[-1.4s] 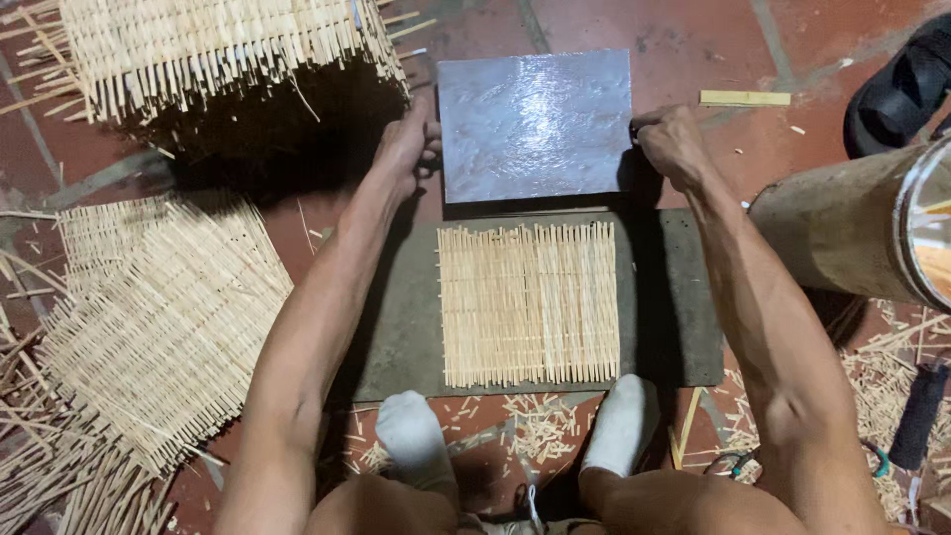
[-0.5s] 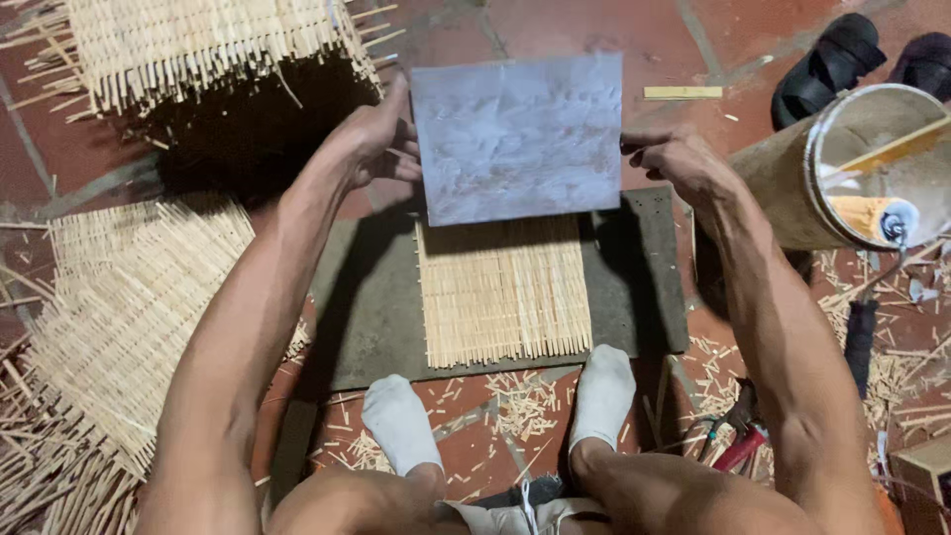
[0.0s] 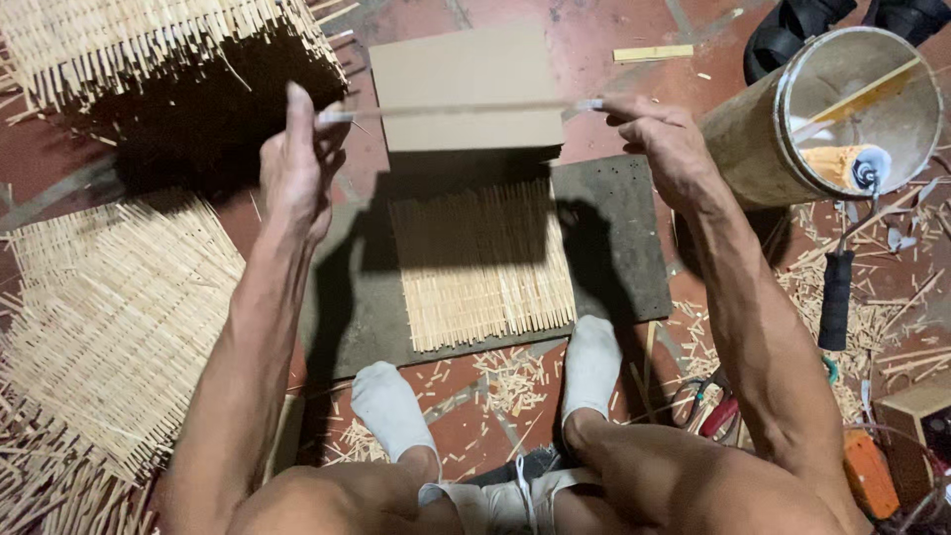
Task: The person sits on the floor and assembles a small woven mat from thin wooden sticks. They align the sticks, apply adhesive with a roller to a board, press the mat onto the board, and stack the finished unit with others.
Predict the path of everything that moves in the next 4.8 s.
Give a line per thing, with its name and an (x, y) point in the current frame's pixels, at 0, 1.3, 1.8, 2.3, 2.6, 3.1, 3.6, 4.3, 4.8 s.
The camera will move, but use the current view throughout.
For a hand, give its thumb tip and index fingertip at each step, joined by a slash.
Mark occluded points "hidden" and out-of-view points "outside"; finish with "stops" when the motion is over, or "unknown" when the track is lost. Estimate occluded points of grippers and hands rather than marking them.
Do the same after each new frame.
rectangular cardboard panel with one glue-coated side: (464, 108) (475, 271) (475, 265) (475, 267) (477, 262) (489, 249) stops
left hand: (289, 95)/(343, 113) (395, 312)/(387, 286) (391, 307)/(386, 276) (388, 310)/(385, 275) (390, 307)/(394, 271) (405, 298)/(409, 266) (406, 300)/(418, 270) (401, 294)/(413, 263) (414, 291)/(414, 269)
right hand: (628, 130)/(605, 110) (573, 291)/(573, 250) (595, 280)/(567, 239) (597, 266)/(565, 238) (594, 258)/(564, 236) (604, 251)/(577, 223) (600, 247)/(576, 226) (603, 249)/(577, 225) (580, 254)/(572, 232)

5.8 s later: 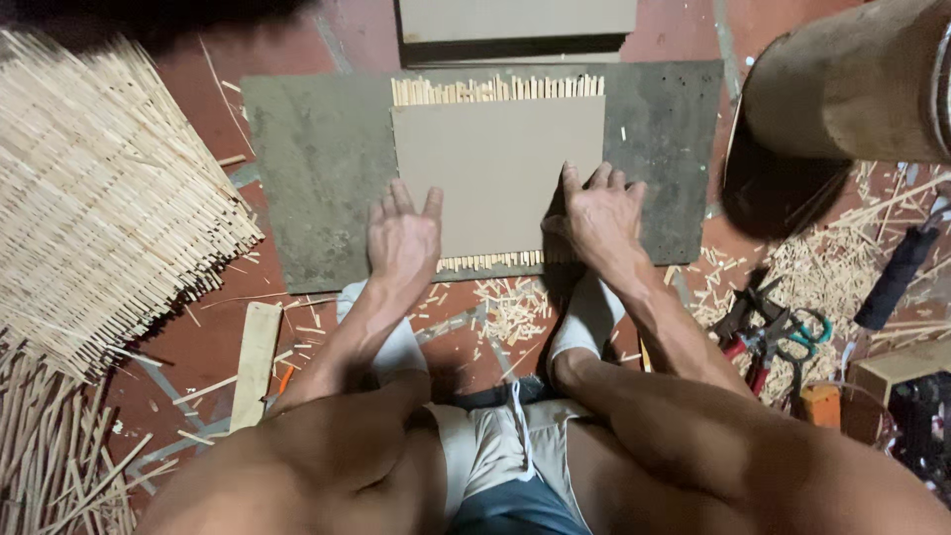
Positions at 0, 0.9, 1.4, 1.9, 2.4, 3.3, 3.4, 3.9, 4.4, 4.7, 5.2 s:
rectangular cardboard panel with one glue-coated side: (498, 178) (492, 185) (497, 177) (495, 177) (494, 176) (493, 175) (495, 172) (505, 176) (496, 149) stops
woven stick mat with trimmed sides: (498, 174) (498, 174) (498, 174) (498, 174) (498, 174) (498, 174) (498, 174) (509, 178) (467, 93) (398, 198) (373, 149)
left hand: (424, 217)/(425, 186) (486, 257)/(455, 164) (485, 220)/(449, 118) (517, 228)/(508, 174) (513, 211)/(504, 153) (494, 190)/(479, 133) (494, 189)/(480, 133) (496, 188)/(482, 130) (420, 172)/(416, 158) (289, 89)/(359, 69) (243, 137)/(317, 116)
right hand: (550, 219)/(570, 160) (480, 207)/(483, 157) (575, 175)/(590, 140) (530, 156)/(554, 111) (518, 148)/(544, 96) (583, 165)/(601, 137) (608, 166)/(623, 149) (592, 167)/(596, 172) (614, 204)/(631, 184) (572, 227)/(552, 220) (603, 146)/(593, 131)

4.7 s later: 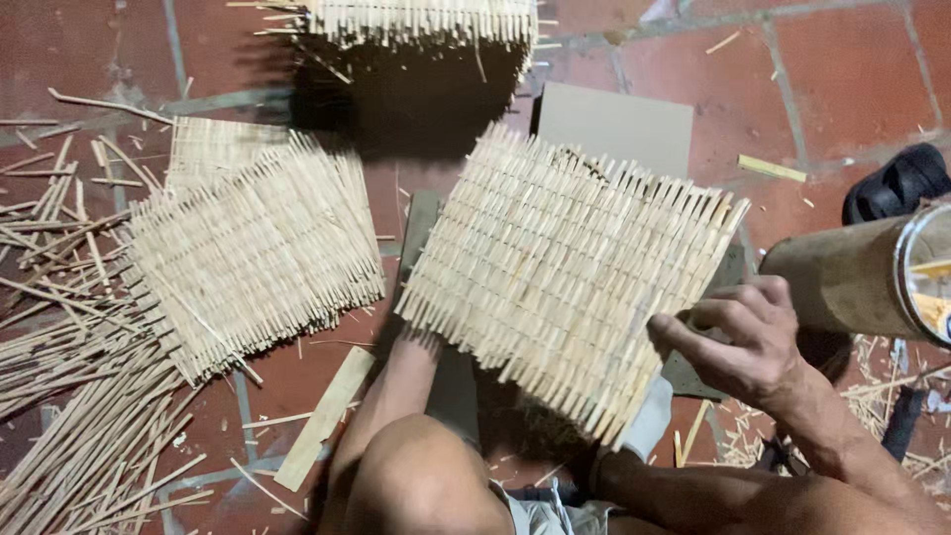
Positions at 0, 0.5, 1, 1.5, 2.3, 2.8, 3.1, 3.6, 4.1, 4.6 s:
woven stick mat with trimmed sides: (568, 279) (536, 256) (583, 283) (567, 310) (562, 312) stops
left hand: (463, 214)/(504, 212) (427, 234)/(470, 233) (488, 272)/(507, 265) (487, 309)/(480, 294) (480, 314)/(476, 305) (473, 313)/(470, 305) (473, 309)/(470, 299) stops
right hand: (657, 331)/(651, 319) (663, 295)/(657, 283) (680, 317)/(680, 300) (641, 336)/(647, 321) (634, 340)/(639, 328) (631, 332)/(633, 321) (631, 320)/(644, 302) (630, 306)/(635, 289) (634, 296)/(632, 290) (633, 311)/(633, 299)

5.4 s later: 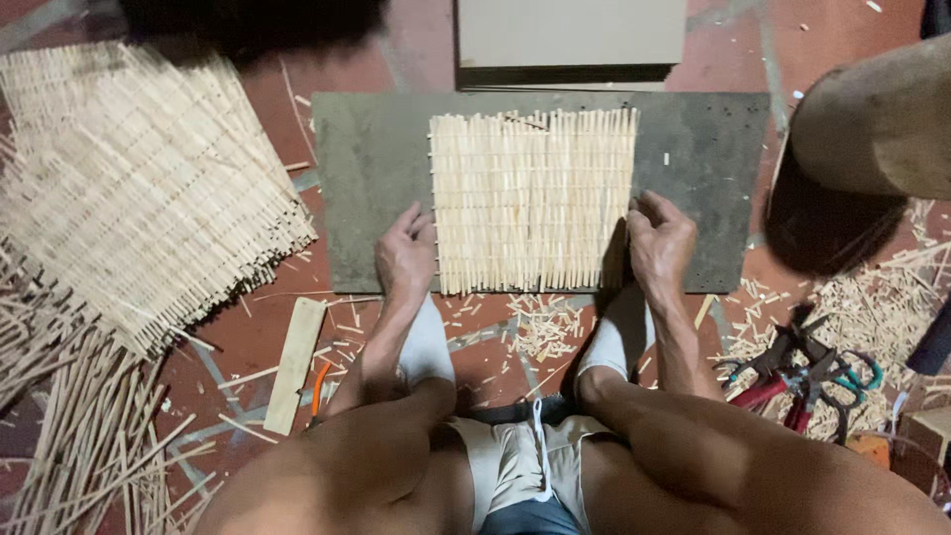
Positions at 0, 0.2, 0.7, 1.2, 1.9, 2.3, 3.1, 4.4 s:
woven stick mat with trimmed sides: (529, 201) (534, 198) (542, 194) (543, 189) (537, 196) (533, 202) (529, 105) outside
left hand: (429, 224)/(414, 203) (434, 224)/(422, 202) (442, 225)/(441, 211) (439, 214)/(435, 199) (441, 223)/(436, 205) (433, 216)/(426, 200) (388, 138)/(386, 120) outside
right hand: (638, 211)/(646, 191) (642, 214)/(652, 191) (649, 208)/(657, 186) (653, 206)/(663, 183) (647, 206)/(653, 185) (637, 198)/(640, 189) (689, 76)/(691, 63) outside

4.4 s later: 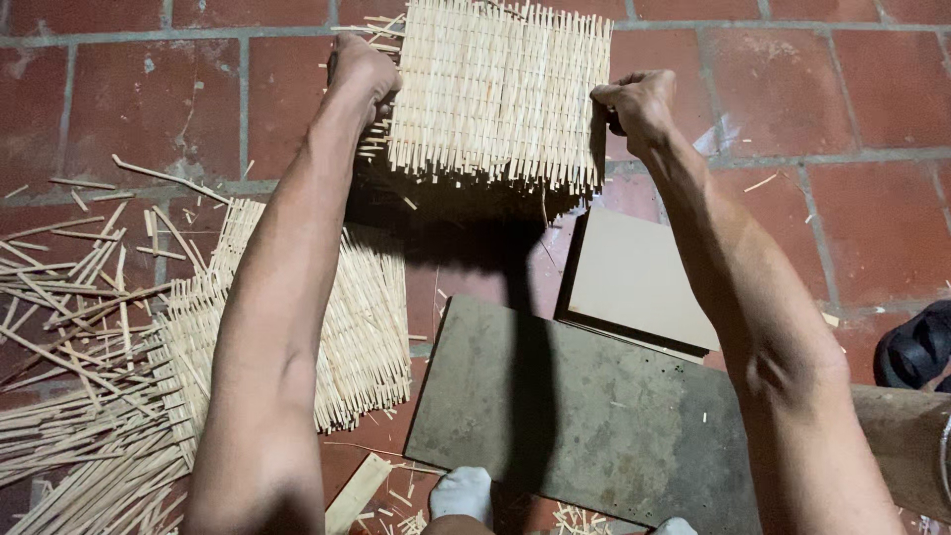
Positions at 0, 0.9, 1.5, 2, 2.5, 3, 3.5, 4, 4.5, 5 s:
woven stick mat with trimmed sides: (499, 92) (499, 92) (499, 90) (514, 159) stops
woven stick mat with protruding cross sticks: (319, 342) (319, 342) (319, 342) (319, 342) (319, 342) (319, 342) (319, 342) (289, 334) (287, 330) (203, 366)
left hand: (389, 85)/(339, 36) (391, 89)/(342, 47) (386, 78)/(366, 50) (411, 409)/(414, 409) (366, 442)/(365, 441) (206, 405)/(200, 410) (209, 395)/(210, 405) (194, 387)/(198, 392) (207, 383)/(204, 385) (184, 388)/(149, 359)
right hand: (595, 85)/(601, 88) (593, 92)/(602, 91) (607, 73)/(612, 93) (680, 476)/(673, 468) (643, 491)/(641, 494) (652, 487)/(649, 480) (651, 482)/(646, 482) (687, 424)/(677, 410) (356, 307)/(367, 295) (311, 379)/(326, 362)

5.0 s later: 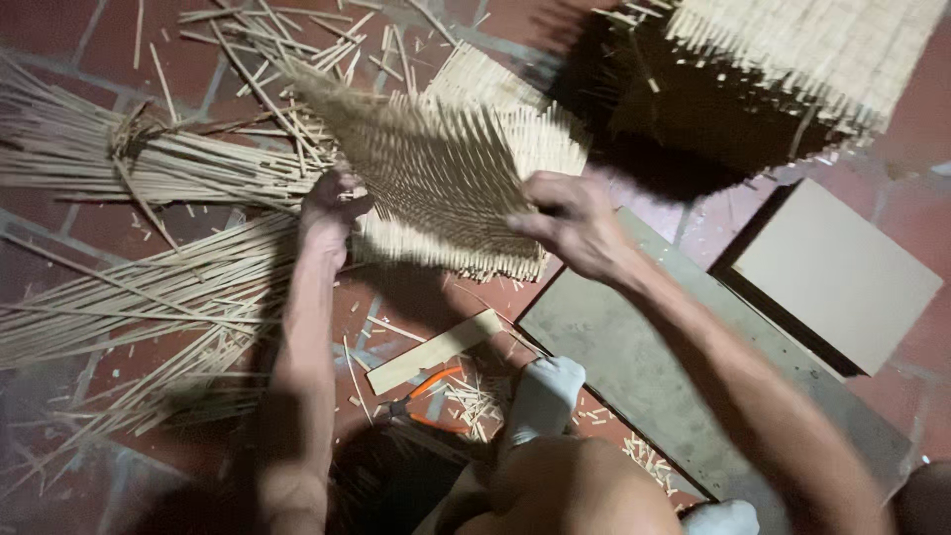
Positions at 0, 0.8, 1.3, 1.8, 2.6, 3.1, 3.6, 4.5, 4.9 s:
woven stick mat with protruding cross sticks: (428, 171) outside outside outside outside outside outside outside outside
left hand: (372, 198)/(354, 162) (821, 378)/(868, 380) (841, 438)/(888, 438) (867, 502)/(918, 508) (757, 531)/(746, 511) (731, 530)/(726, 512) outside/(743, 522) (760, 518)/(767, 497) outside
right hand: (511, 222)/(529, 213) outside outside outside outside outside outside outside outside

